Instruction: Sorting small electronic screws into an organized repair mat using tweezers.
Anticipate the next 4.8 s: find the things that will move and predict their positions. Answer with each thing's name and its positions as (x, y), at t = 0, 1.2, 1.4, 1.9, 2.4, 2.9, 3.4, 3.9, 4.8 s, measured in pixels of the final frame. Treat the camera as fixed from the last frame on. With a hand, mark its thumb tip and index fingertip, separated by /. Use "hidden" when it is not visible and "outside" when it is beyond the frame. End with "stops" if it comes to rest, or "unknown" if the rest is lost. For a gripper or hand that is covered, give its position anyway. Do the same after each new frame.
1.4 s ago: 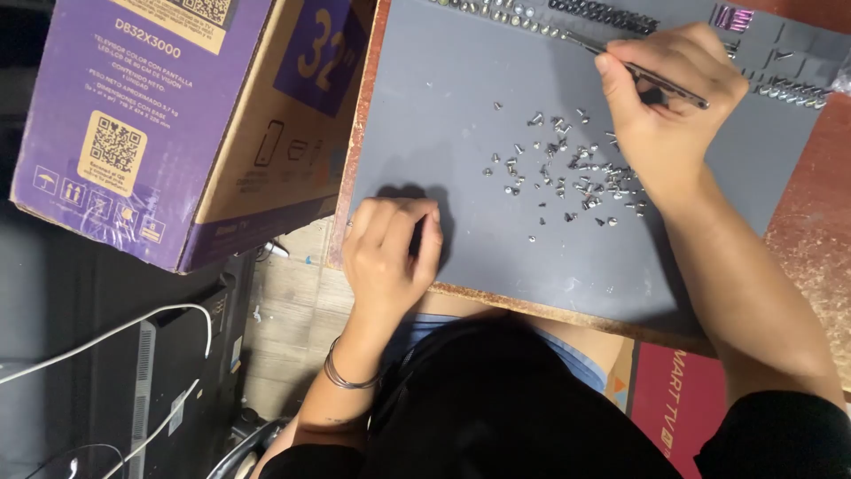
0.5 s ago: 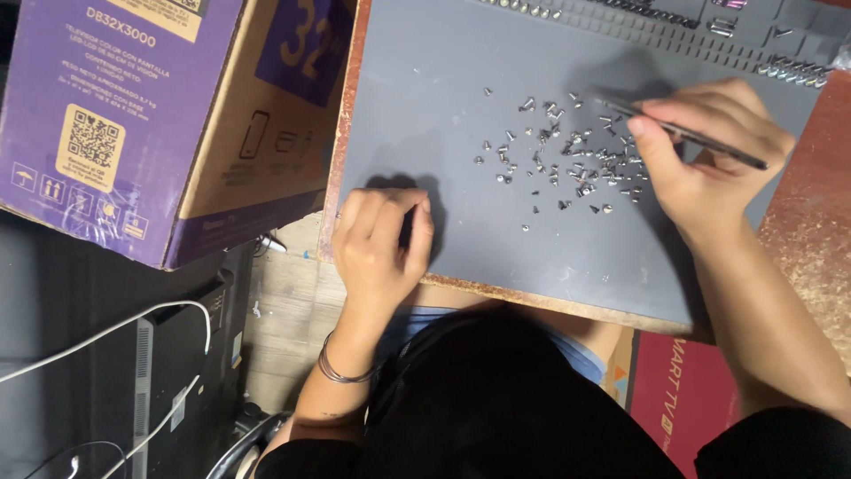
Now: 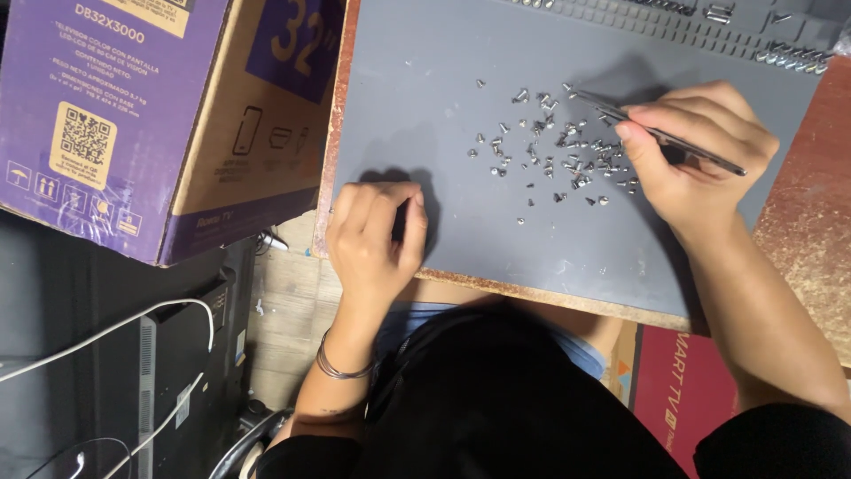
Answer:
metal tweezers: (658, 132) (643, 38) (644, 40) (673, 72) (671, 154) (680, 164) (673, 167) (668, 159) (702, 139)
small silver screw: (569, 89) (552, 7) (553, 6) hidden hidden hidden hidden hidden hidden
small silver screw: hidden hidden hidden hidden hidden hidden hidden (574, 130) (644, 72)
right hand: (619, 113)/(632, 118) (605, 15)/(613, 31) (608, 20)/(619, 27) (622, 52)/(632, 54) (619, 137)/(634, 138) (629, 146)/(643, 147) (626, 147)/(638, 153) (621, 148)/(631, 148) (684, 122)/(673, 126)

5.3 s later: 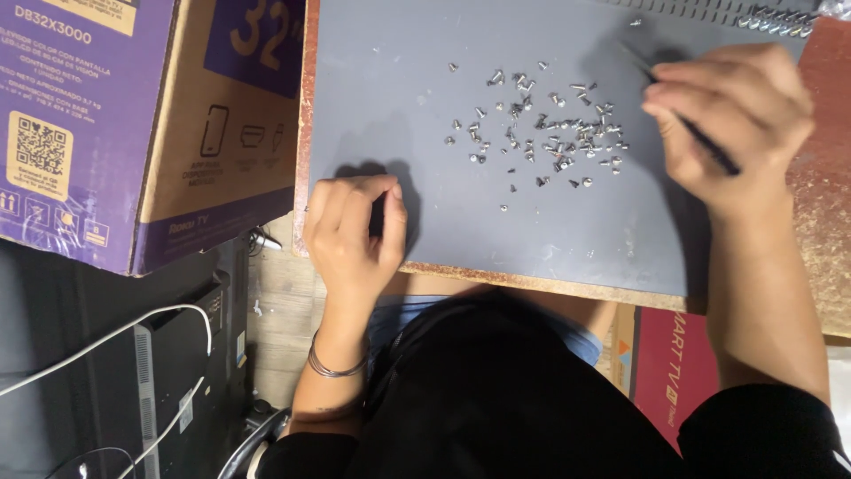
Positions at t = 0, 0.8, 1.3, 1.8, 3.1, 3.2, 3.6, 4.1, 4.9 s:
metal tweezers: (679, 108) (728, 66) (746, 66) (735, 69) (741, 62) (739, 61) (742, 62) (742, 61) (697, 15)
small silver screw: (636, 23) (634, 27) (643, 28) (639, 31) (637, 27) (638, 25) (638, 26) (639, 27) outside
right hand: (651, 104)/(646, 98) (685, 52)/(697, 52) (703, 49)/(709, 50) (687, 53)/(699, 55) (700, 45)/(715, 41) (699, 44)/(712, 43) (702, 45)/(715, 44) (703, 41)/(716, 41) outside

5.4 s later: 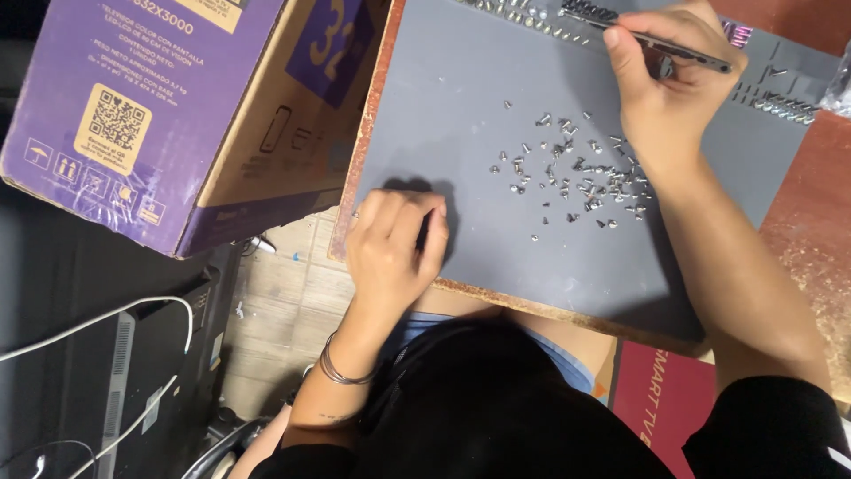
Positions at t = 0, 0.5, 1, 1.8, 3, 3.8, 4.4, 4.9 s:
metal tweezers: (648, 40) (633, 42) (686, 59) (680, 63) (678, 72) (772, 194) (778, 182) (777, 183)
right hand: (615, 21)/(620, 28) (599, 24)/(604, 37) (643, 40)/(651, 45) (644, 47)/(653, 49) (642, 54)/(653, 56) (746, 171)/(757, 176) (750, 162)/(757, 164) (753, 159)/(756, 165)

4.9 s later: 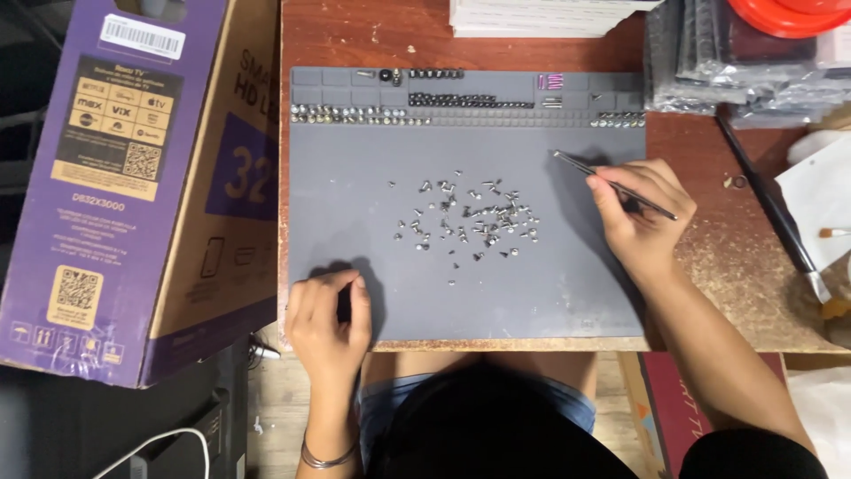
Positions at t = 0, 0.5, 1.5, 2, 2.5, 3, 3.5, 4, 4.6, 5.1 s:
metal tweezers: (617, 186) (617, 184) (623, 175) (629, 116) (610, 110) (609, 114) (590, 137) (481, 126) (489, 126) (491, 126)
small silver screw: (557, 153) (558, 152) (562, 141) (582, 81) (565, 77) (562, 85) hidden hidden hidden hidden
right hand: (592, 173)/(596, 177) (592, 172)/(597, 174) (594, 162)/(604, 160) (604, 99)/(613, 101) (590, 98)/(595, 100) (586, 100)/(591, 104) (558, 123)/(566, 127) (458, 123)/(464, 120) (464, 121)/(470, 122) (464, 120)/(469, 125)

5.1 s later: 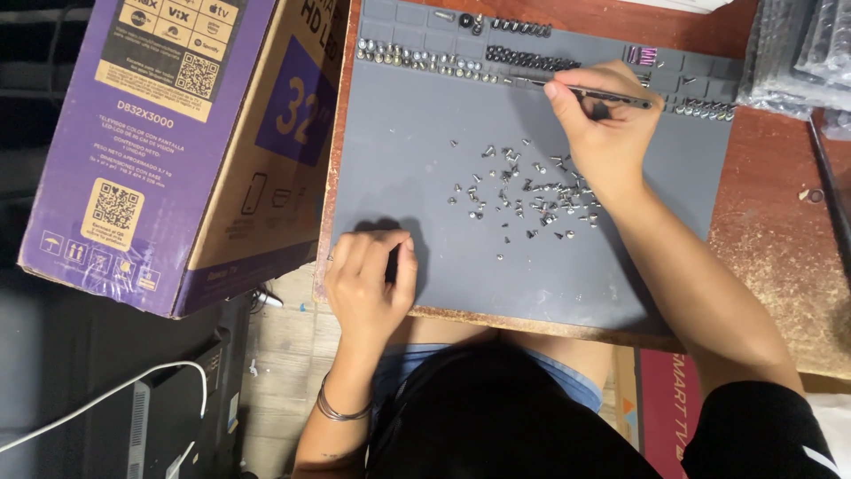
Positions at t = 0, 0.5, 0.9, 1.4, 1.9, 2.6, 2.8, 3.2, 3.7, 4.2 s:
metal tweezers: (580, 92) (580, 96) (577, 94) (580, 88) (580, 80) (702, 96) (726, 111) (739, 98) (728, 95) (725, 99)
right hand: (551, 81)/(555, 87) (550, 88)/(558, 89) (548, 87)/(554, 87) (552, 82)/(558, 80) (553, 74)/(555, 101) (669, 78)/(682, 82) (698, 95)/(712, 96) (720, 78)/(723, 83) (709, 79)/(714, 79) (706, 82)/(710, 85)

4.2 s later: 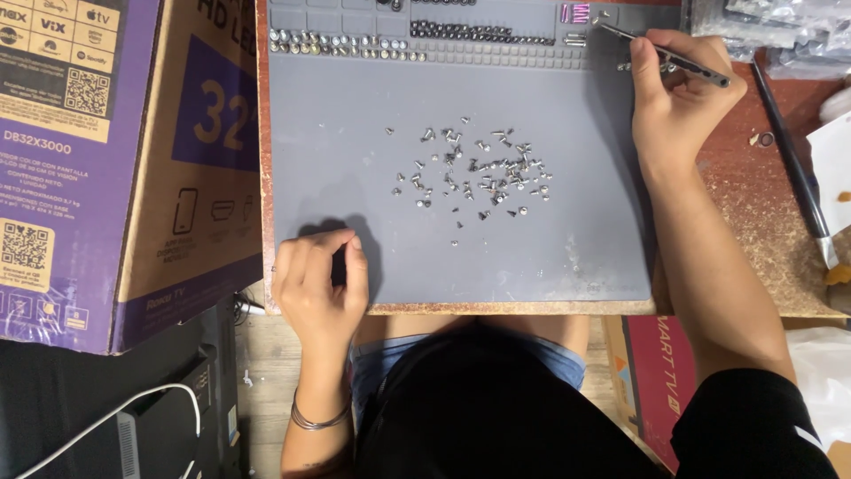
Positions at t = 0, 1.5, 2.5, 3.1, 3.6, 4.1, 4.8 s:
metal tweezers: (662, 52) (661, 46) (663, 26) (678, 27) (665, 47) (681, 49) (596, 154)
right hand: (641, 36)/(647, 38) (640, 37)/(643, 32) (642, 10)/(649, 7) (651, 13)/(659, 6) (647, 30)/(651, 32) (658, 35)/(670, 32) (562, 147)/(572, 140)

